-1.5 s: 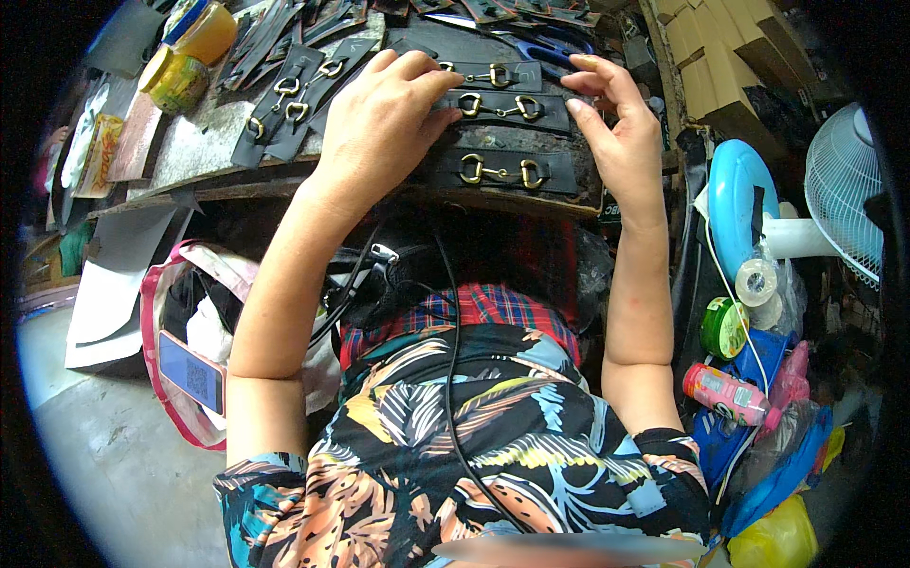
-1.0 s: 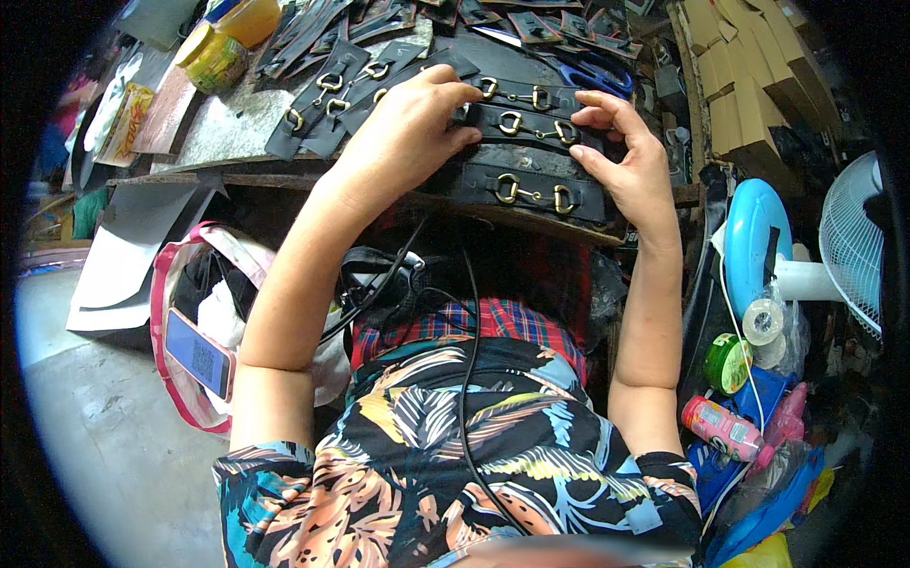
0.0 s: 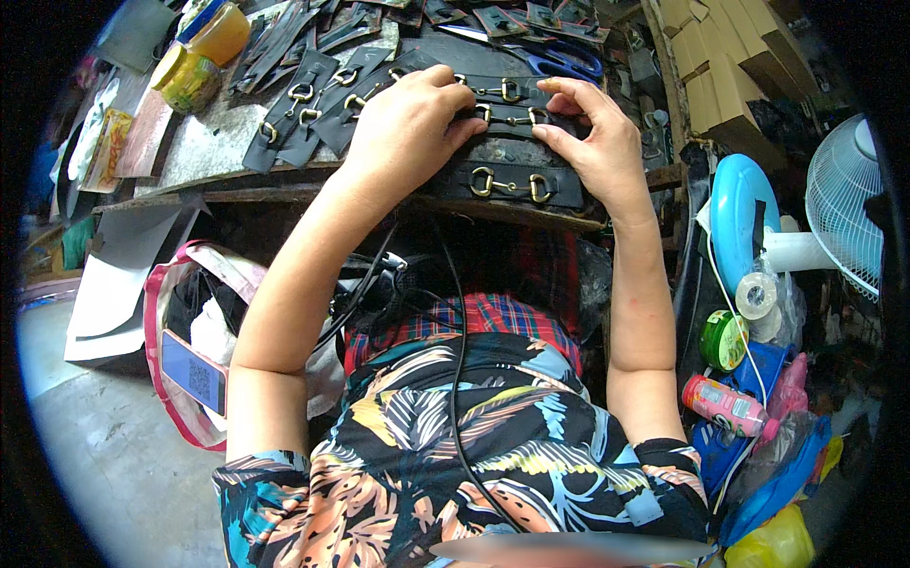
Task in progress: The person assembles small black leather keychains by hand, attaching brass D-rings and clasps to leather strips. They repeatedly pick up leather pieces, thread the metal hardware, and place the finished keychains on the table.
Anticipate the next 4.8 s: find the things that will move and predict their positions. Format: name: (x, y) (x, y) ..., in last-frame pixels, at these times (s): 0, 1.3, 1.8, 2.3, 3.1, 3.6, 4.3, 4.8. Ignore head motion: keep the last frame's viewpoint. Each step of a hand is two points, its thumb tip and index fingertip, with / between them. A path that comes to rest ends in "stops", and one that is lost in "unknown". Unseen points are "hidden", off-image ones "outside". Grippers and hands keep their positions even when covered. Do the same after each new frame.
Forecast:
black leather strip with brass hardware: (510, 118) (516, 120) (528, 109) (515, 140) (506, 136) (516, 120) (514, 128) (514, 128)
left hand: (481, 124)/(466, 103) (458, 124)/(456, 89) (439, 109)/(460, 89) (432, 147)/(456, 122) (454, 145)/(460, 126) (462, 106)/(464, 94) (440, 190)/(434, 144) (432, 165)/(438, 129)
right hand: (538, 130)/(543, 85) (569, 129)/(571, 73) (592, 118)/(590, 78) (597, 132)/(588, 90) (545, 117)/(537, 91) (570, 140)/(573, 85) (578, 178)/(593, 124) (578, 168)/(593, 117)

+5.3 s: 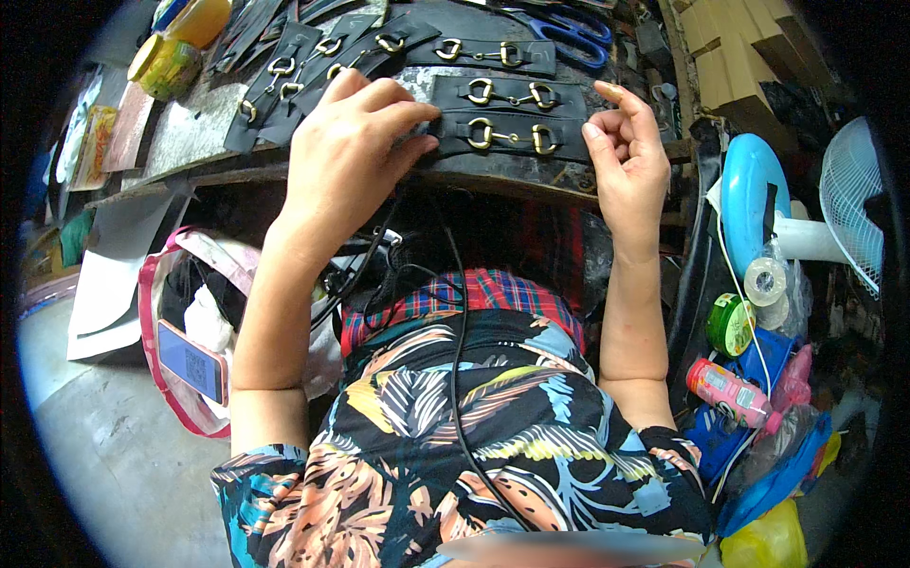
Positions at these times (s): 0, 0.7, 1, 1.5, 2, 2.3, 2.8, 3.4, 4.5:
black leather strip with brass hardware: (510, 138) (515, 136) (512, 134) (508, 132) (518, 132) (519, 133) (518, 134) (539, 182) (546, 184)
left hand: (425, 136)/(429, 111) (436, 143)/(436, 113) (435, 135)/(432, 108) (432, 134)/(428, 105) (504, 151)/(511, 111) (501, 164)/(518, 125) (523, 160)/(541, 103) (523, 188)/(573, 132) (557, 206)/(573, 151)
right hand: (586, 128)/(597, 89) (583, 133)/(595, 90) (590, 130)/(600, 89) (577, 128)/(596, 88) (585, 135)/(600, 81) (578, 131)/(597, 80) (590, 137)/(601, 82) (592, 178)/(593, 109) (606, 189)/(617, 109)

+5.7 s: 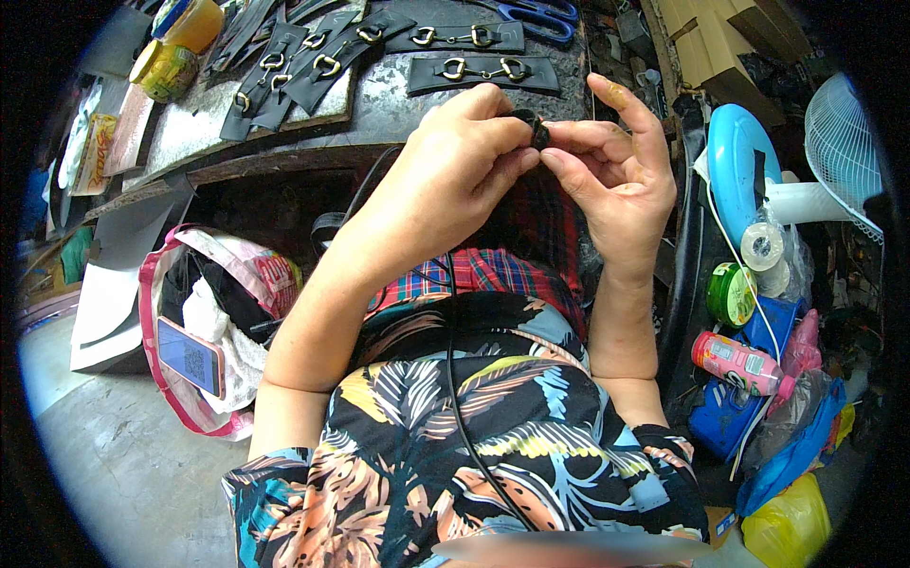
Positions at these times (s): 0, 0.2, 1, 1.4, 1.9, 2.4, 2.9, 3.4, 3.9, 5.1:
black leather strip with brass hardware: (526, 128) (528, 131) (506, 143) (509, 144) (559, 122) (562, 113) (486, 115) (484, 115) (482, 114) (488, 103)
left hand: (529, 160)/(511, 145) (529, 161)/(508, 149) (504, 154)/(525, 103) (521, 153)/(537, 95) (455, 123)/(472, 96) (511, 138)/(516, 120) (423, 100)/(425, 77) (438, 121)/(426, 94) (422, 127)/(417, 88) (421, 99)/(431, 90)
right hand: (545, 151)/(588, 75) (542, 155)/(590, 74) (573, 138)/(582, 80) (547, 139)/(573, 88) (625, 109)/(622, 67) (570, 123)/(569, 85) (543, 116)/(543, 71) (514, 130)/(524, 83) (510, 122)/(510, 66) (464, 111)/(468, 51)

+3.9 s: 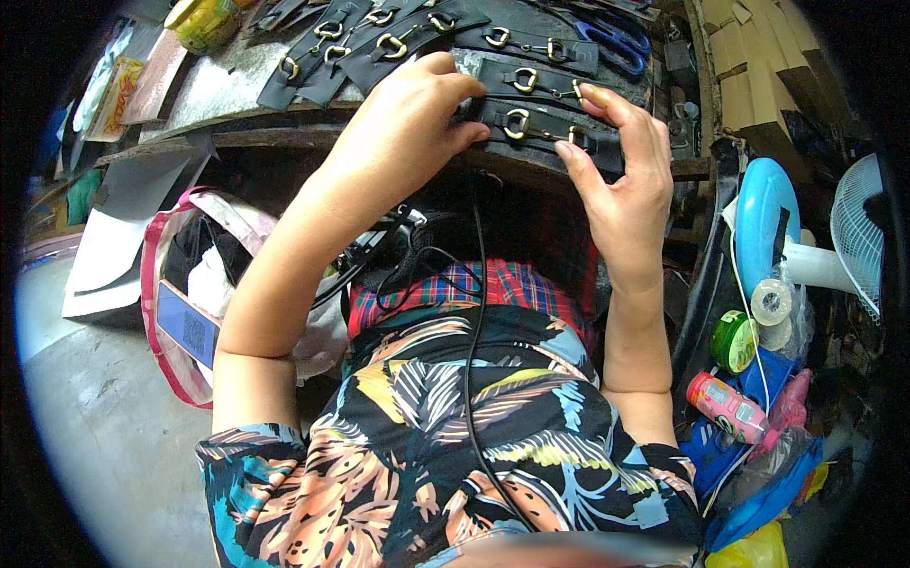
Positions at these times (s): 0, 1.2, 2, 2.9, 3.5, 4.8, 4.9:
left hand: (477, 129)/(479, 89) (487, 102)/(494, 94) (521, 129)/(530, 119) (468, 99)/(472, 89) (487, 129)/(484, 107) (484, 83)/(480, 55) (457, 59)/(453, 35)
right hand: (569, 144)/(584, 89) (526, 123)/(543, 63) (539, 134)/(558, 65) (625, 136)/(636, 80) (606, 152)/(628, 96) (616, 101)/(640, 58) (621, 81)/(637, 33)

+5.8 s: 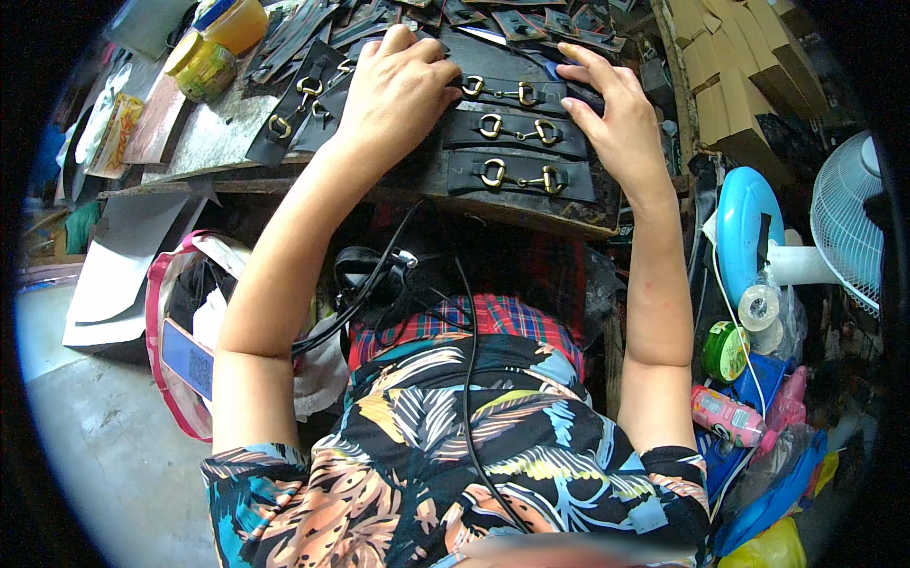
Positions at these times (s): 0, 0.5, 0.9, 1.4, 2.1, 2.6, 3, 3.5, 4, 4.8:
black leather strip with brass hardware: (518, 132) (518, 132) (518, 132) (518, 132) (518, 132) (518, 132) (512, 104) (508, 93) stops
black leather strip with brass hardware: (520, 179) (520, 179) (520, 179) (520, 179) (520, 179) (520, 179) (515, 136) (510, 120) stops
black leather strip with brass hardware: (499, 92) (497, 89) (528, 48) (426, 38) (410, 67) (401, 69) (390, 62) (399, 68) (391, 72) (431, 67)
left hand: (452, 89)/(453, 72) (452, 74)/(455, 52) (520, 79)/(516, 79) (396, 37)/(410, 34) (379, 70)/(381, 54) (379, 64)/(379, 50) (370, 53)/(382, 47) (377, 61)/(384, 52) (365, 71)/(372, 57) (402, 86)/(411, 67)
right hand: (567, 96)/(563, 42) (529, 92)/(504, 43) (537, 83)/outside (566, 126)/(553, 59) (549, 136)/(527, 68) (539, 194)/(535, 88) (523, 154)/(511, 81) (530, 137)/(518, 47) (588, 128)/(590, 71) (542, 110)/(592, 29)

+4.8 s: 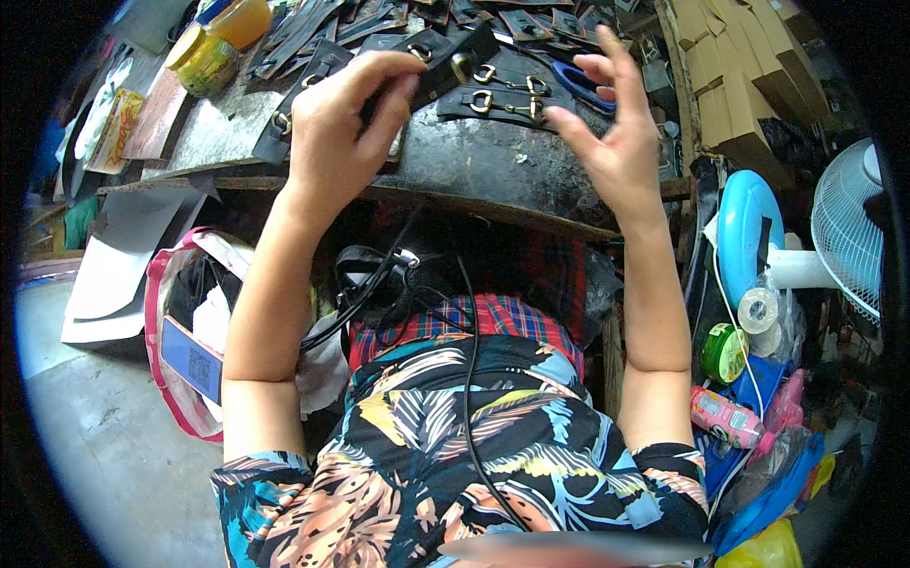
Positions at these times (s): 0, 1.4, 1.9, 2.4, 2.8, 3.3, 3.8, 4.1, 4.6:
black leather strip with brass hardware: (438, 65) (526, 162) (523, 157) (520, 152) (519, 156) (526, 158) (559, 186) (565, 151) (526, 165)
left hand: (408, 83)/(418, 64) (422, 165)/(457, 153) (528, 285)/(558, 246) (532, 235)/(553, 184) (524, 267)/(547, 226) (489, 205)/(507, 159) (522, 208)/(522, 168) (539, 169)/(548, 153) (484, 169)/(485, 131)
right hand: (548, 110)/(600, 30) (591, 155)/(594, 115) (588, 153)/(594, 115) (567, 162)/(583, 112) (569, 161)/(584, 112) (561, 162)/(578, 112) (623, 190)/(636, 124) (558, 196)/(572, 132) (586, 165)/(596, 123)

